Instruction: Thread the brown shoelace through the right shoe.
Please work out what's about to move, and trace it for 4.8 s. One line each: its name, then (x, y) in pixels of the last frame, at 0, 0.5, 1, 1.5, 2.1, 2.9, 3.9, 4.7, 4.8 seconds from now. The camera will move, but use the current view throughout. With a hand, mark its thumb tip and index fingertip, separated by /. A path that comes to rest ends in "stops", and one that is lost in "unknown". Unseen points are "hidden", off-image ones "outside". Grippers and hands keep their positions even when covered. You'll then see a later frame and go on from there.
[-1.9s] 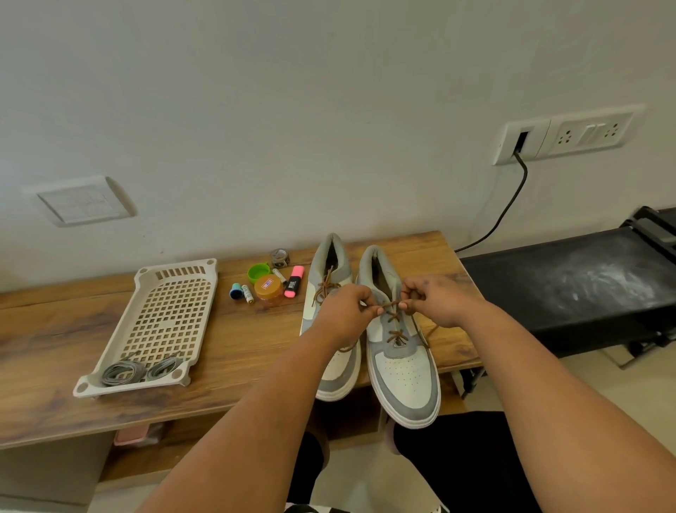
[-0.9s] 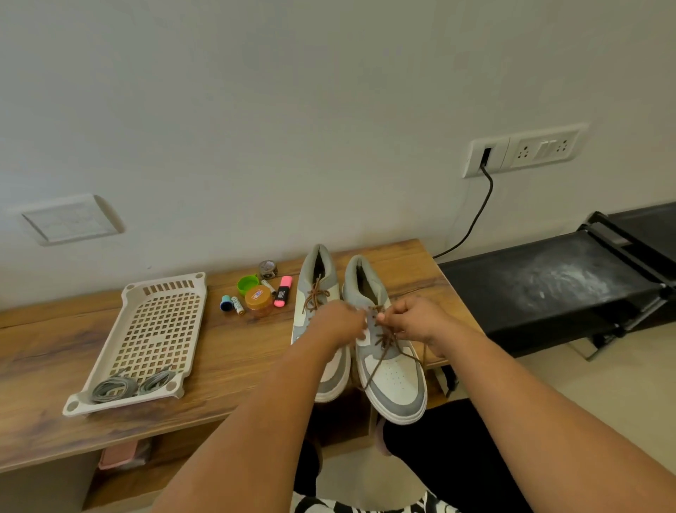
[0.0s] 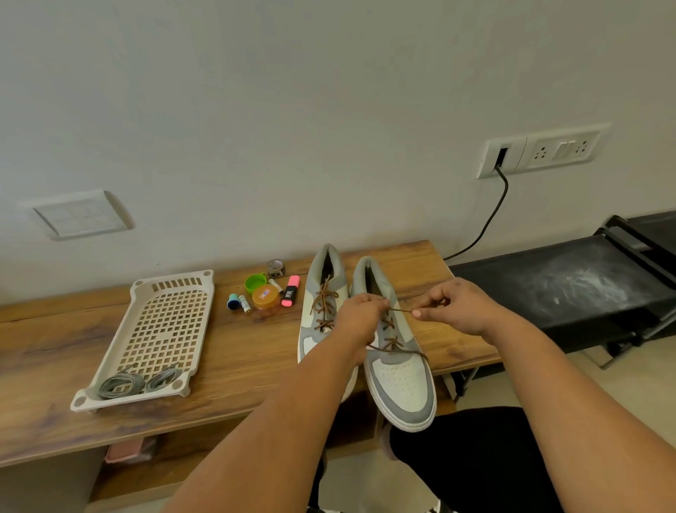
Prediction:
left hand: (383, 303)/(389, 307) (384, 301)/(382, 301) (385, 302)/(388, 316) (372, 299)/(375, 302) (381, 312)/(384, 299) (383, 312)/(381, 305) stops
right hand: (412, 313)/(413, 310) (392, 288)/(394, 295) (387, 321)/(395, 309) (406, 326)/(411, 323) (418, 328)/(408, 304) (391, 307)/(386, 299) (383, 302)/(385, 303) (385, 305)/(386, 307) (388, 303)/(388, 308)

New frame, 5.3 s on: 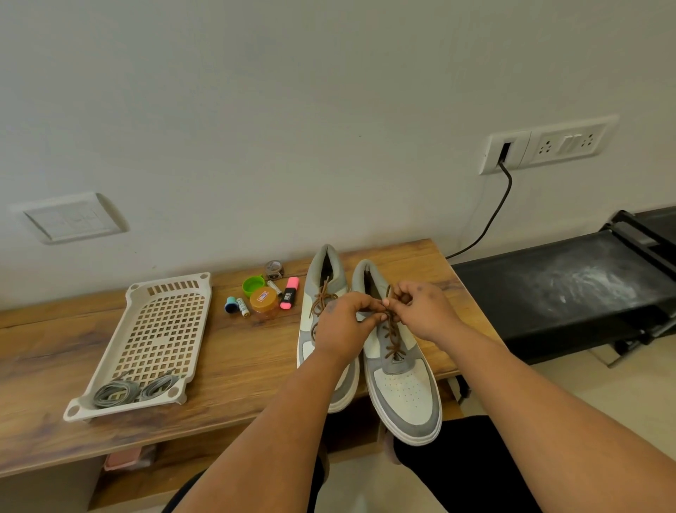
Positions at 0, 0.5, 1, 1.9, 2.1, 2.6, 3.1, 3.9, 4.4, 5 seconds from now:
left hand: (384, 313)/(383, 306) (386, 313)/(383, 307) (386, 313)/(383, 306) (383, 313)/(383, 307) (384, 315)/(384, 308) (382, 314)/(382, 307) (382, 315)/(382, 309) (381, 317)/(382, 310) (373, 330)/(364, 329) (352, 310)/(362, 308)
right hand: (384, 299)/(394, 306) (389, 298)/(389, 307) (390, 303)/(392, 310) (388, 307)/(386, 301) (389, 307)/(388, 298) (375, 322)/(390, 326) (400, 357)/(415, 355) (391, 293)/(391, 295) (410, 292)/(408, 292) (345, 383)/(351, 384)

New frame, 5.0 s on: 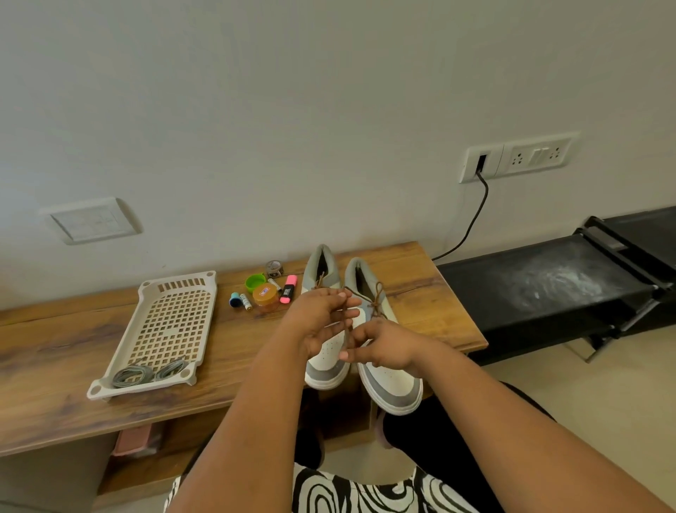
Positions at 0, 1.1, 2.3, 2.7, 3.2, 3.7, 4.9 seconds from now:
left hand: (343, 297)/(352, 295) (372, 304)/(372, 295) (373, 310)/(372, 303) stops
right hand: (337, 358)/(342, 358) (376, 290)/(374, 284) (373, 297)/(374, 292) (369, 298)/(371, 296) (368, 296)/(371, 296) (372, 300)/(372, 299) (382, 337)/(390, 339)

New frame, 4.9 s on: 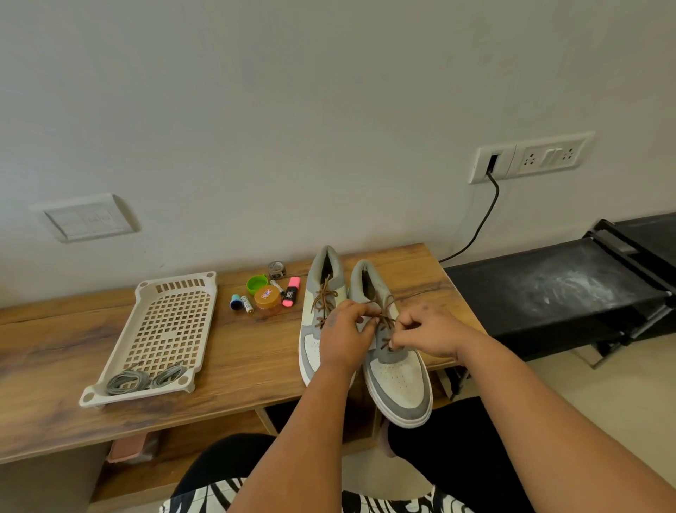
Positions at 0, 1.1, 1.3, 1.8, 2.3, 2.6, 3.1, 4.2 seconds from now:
right hand: (391, 345)/(400, 348) (388, 310)/(400, 332) (410, 312)/(403, 309) (388, 316)/(391, 323) (385, 316)/(391, 327) (387, 315)/(389, 324) (391, 308)/(391, 313) (383, 310)/(384, 312)

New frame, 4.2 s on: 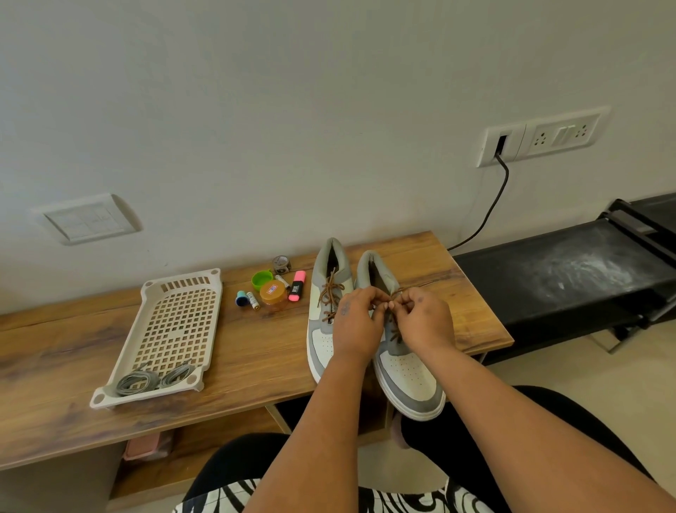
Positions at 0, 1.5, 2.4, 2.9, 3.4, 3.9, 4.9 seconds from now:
right hand: (392, 302)/(393, 304) (387, 287)/(389, 285) (385, 313)/(395, 309) (389, 311)/(394, 306) (397, 303)/(395, 308) (391, 308)/(398, 308) (391, 305)/(398, 306)

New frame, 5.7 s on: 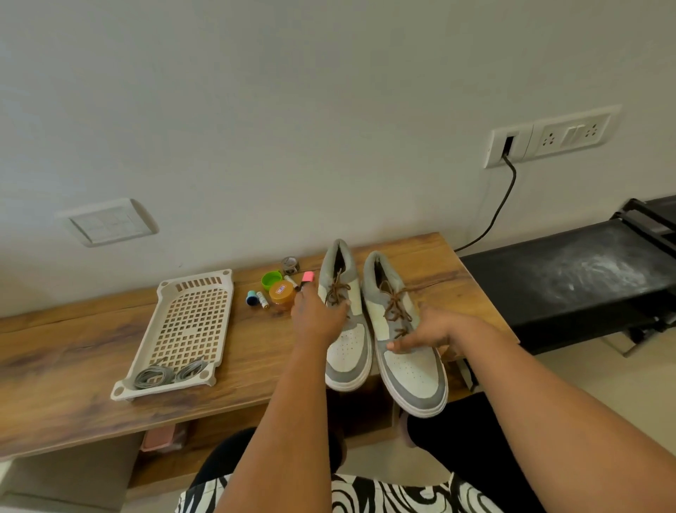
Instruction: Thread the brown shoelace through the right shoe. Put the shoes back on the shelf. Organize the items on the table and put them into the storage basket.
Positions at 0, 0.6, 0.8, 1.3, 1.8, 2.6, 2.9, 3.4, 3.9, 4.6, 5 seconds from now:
white and grey sneaker: (404, 336) (416, 284) (415, 277) (401, 263) (442, 308) (575, 253) (542, 266) (535, 268) (535, 268) hidden hidden
white and grey sneaker: (344, 315) (394, 323) (403, 325) (413, 308) (389, 306) (515, 268) (499, 266) (478, 263) (478, 263) (478, 263) hidden
pink and black highlighter: (306, 281) (306, 281) (306, 281) (306, 281) (306, 281) (306, 281) (306, 281) (306, 281) (306, 281) (309, 283) (242, 277)
small light-blue bottle: (251, 298) (251, 298) (251, 298) (251, 298) (251, 298) (251, 298) (251, 298) (251, 298) (251, 298) (252, 295) (172, 304)
left hand: (348, 300)/(318, 285) (378, 339)/(378, 332) (359, 289)/(351, 266) (379, 288)/(363, 250) (389, 312)/(372, 310) (553, 278)/(524, 278) unknown
right hand: (386, 350)/(415, 308) (390, 342)/(428, 271) (405, 349)/(426, 264) (449, 305)/(427, 236) (439, 310)/(445, 308) (604, 259)/(578, 233) (566, 275)/(543, 252) (537, 245)/(541, 230) (320, 304)/(325, 290) (297, 304)/(300, 271) (228, 298)/(238, 259)

